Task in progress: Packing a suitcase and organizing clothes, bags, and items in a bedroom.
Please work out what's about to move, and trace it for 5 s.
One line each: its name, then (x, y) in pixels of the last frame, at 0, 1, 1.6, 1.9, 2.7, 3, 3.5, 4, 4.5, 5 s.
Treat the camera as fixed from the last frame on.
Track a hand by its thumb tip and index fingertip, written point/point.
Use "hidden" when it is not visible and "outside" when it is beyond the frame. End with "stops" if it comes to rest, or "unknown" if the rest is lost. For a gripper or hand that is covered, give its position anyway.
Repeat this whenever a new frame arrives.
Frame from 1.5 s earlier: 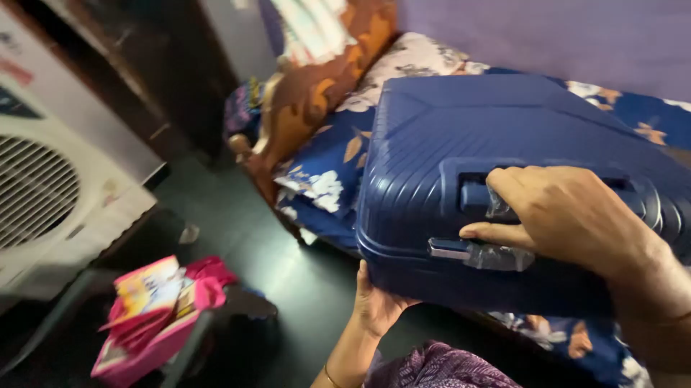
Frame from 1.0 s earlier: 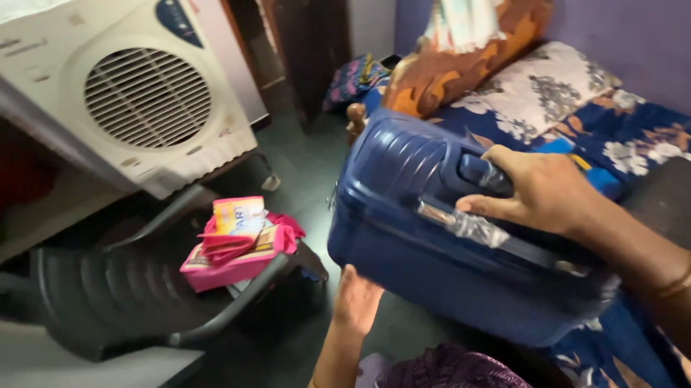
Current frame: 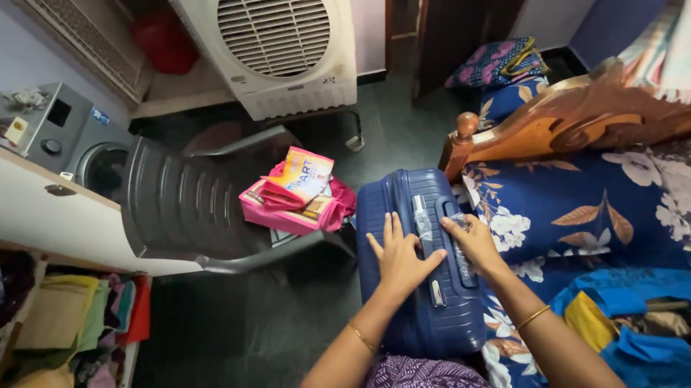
navy blue hard-shell suitcase: (419, 264) (388, 196) (405, 135) (418, 120) (454, 97) (467, 105) (493, 130) (526, 141) (541, 140) (543, 142)
left hand: (443, 256)/(417, 250) (416, 179)/(401, 175) (429, 122)/(418, 114) (439, 110)/(430, 103) (464, 81)/(464, 75) (482, 86)/(479, 82) (511, 108)/(507, 109) (545, 123)/(543, 124) (545, 125)/(554, 121) (546, 121)/(562, 114)
right hand: (444, 220)/(446, 223) (408, 166)/(411, 163) (426, 101)/(426, 103) (439, 90)/(440, 92) (473, 71)/(473, 73) (492, 82)/(490, 84) (520, 110)/(517, 111) (555, 120)/(551, 124) (564, 122)/(568, 132) (557, 124)/(577, 128)

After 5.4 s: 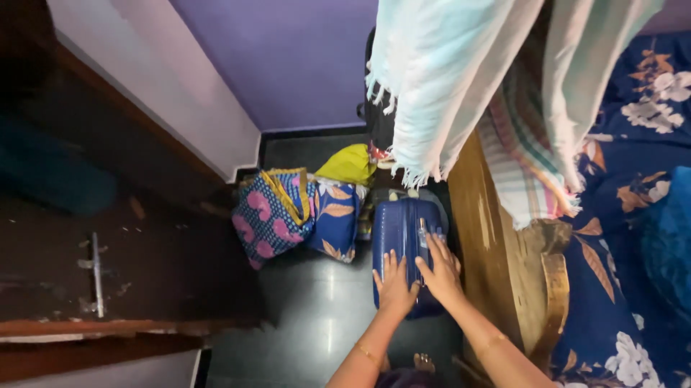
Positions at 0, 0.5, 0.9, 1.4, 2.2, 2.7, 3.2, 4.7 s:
navy blue hard-shell suitcase: (410, 255) (435, 262) (435, 262) (435, 262) (435, 262) (435, 262) (435, 262) hidden
left hand: (418, 284)/(402, 256) (498, 321)/(483, 272) outside/(632, 346) outside outside outside outside outside
right hand: (418, 259)/(429, 235) (503, 312)/(535, 273) outside outside outside outside outside outside

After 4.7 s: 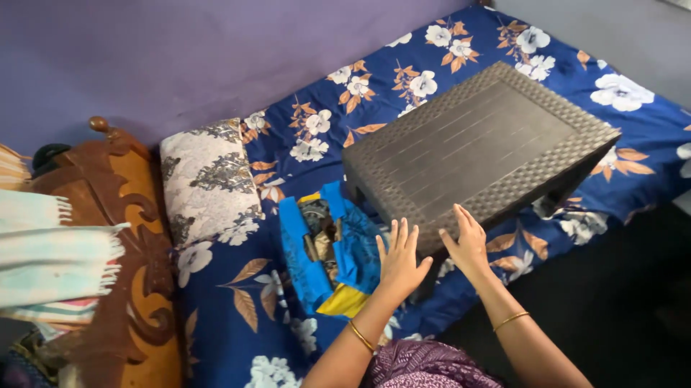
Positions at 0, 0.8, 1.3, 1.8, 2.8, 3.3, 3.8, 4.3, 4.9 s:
dark brown plastic table: (480, 151) (480, 151) (480, 151) (480, 151) (469, 142) (476, 132) (473, 136) (473, 146) (466, 156)
left hand: (430, 261)/(414, 226) (448, 255)/(436, 220) (451, 252)/(442, 220) (448, 249)/(440, 219) (363, 203)/(378, 203) (377, 188)/(391, 182) (376, 193)/(394, 191) (376, 206)/(386, 210) (372, 212)/(376, 213)
right hand: (442, 231)/(457, 204) (461, 217)/(487, 192) (480, 203)/(491, 198) (472, 203)/(479, 204) (471, 197)/(491, 193) (454, 201)/(486, 179) (444, 209)/(462, 187) (423, 226)/(431, 197) (396, 255)/(400, 217)

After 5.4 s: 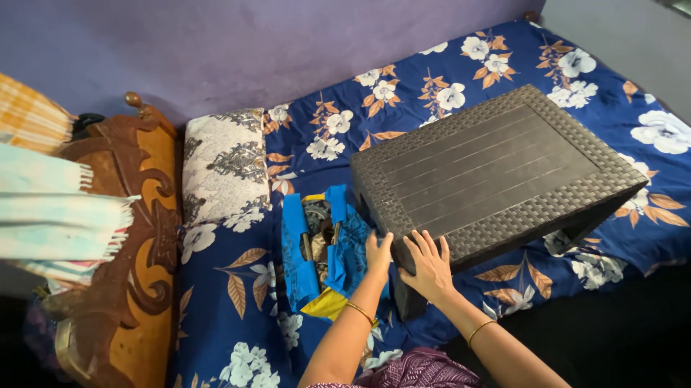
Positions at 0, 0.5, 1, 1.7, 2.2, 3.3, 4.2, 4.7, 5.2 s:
dark brown plastic table: (494, 179) (490, 174) (490, 174) (476, 177) (487, 168) (481, 163) (502, 153) stops
left hand: (391, 234)/(375, 229) (396, 237)/(371, 218) (399, 234)/(373, 210) (356, 220)/(373, 225) (391, 205)/(397, 216) (391, 191)/(403, 200) (381, 194)/(402, 196) stops
right hand: (402, 272)/(407, 236) (401, 264)/(407, 232) (434, 236)/(456, 208) (391, 271)/(399, 236) (415, 247)/(424, 221) (491, 217)/(488, 217) (501, 209)/(484, 214) (489, 210)/(481, 215) (484, 212)/(480, 214)

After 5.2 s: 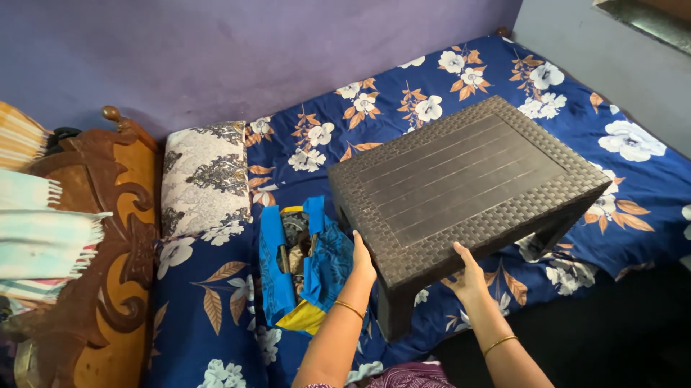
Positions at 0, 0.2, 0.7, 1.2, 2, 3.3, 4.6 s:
dark brown plastic table: (466, 188) (467, 188) (472, 196) (490, 194) (388, 178) outside outside
left hand: (356, 229)/(378, 229) (357, 228)/(378, 229) (354, 228)/(372, 229) (357, 226)/(377, 225) (230, 270)/(270, 241) outside outside
right hand: (457, 245)/(455, 247) (463, 242)/(459, 244) (499, 244)/(482, 246) (528, 254)/(510, 233) (469, 240)/(445, 231) outside outside

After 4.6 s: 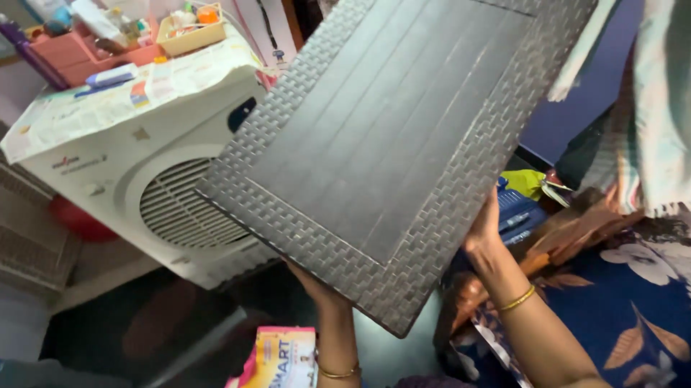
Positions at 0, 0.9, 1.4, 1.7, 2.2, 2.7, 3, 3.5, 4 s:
dark brown plastic table: (394, 135) (458, 88) (492, 89) (526, 80) (585, 70) (615, 69) (612, 69) (600, 78) (578, 77)
left hand: (284, 252)/(303, 223) (365, 130)/(383, 126) (414, 87)/(429, 90) (446, 72)/(459, 77) (504, 48)/(517, 56) (546, 36)/(549, 53) (555, 32)/(556, 49) (532, 42)/(538, 55) (519, 44)/(526, 58)
right hand: (490, 175)/(452, 168) (529, 121)/(507, 115) (554, 142)/(538, 134) (566, 135)/(555, 127) (610, 132)/(600, 123) (624, 145)/(608, 135) (619, 145)/(599, 136) (608, 146)/(584, 143) (596, 135)/(577, 127)

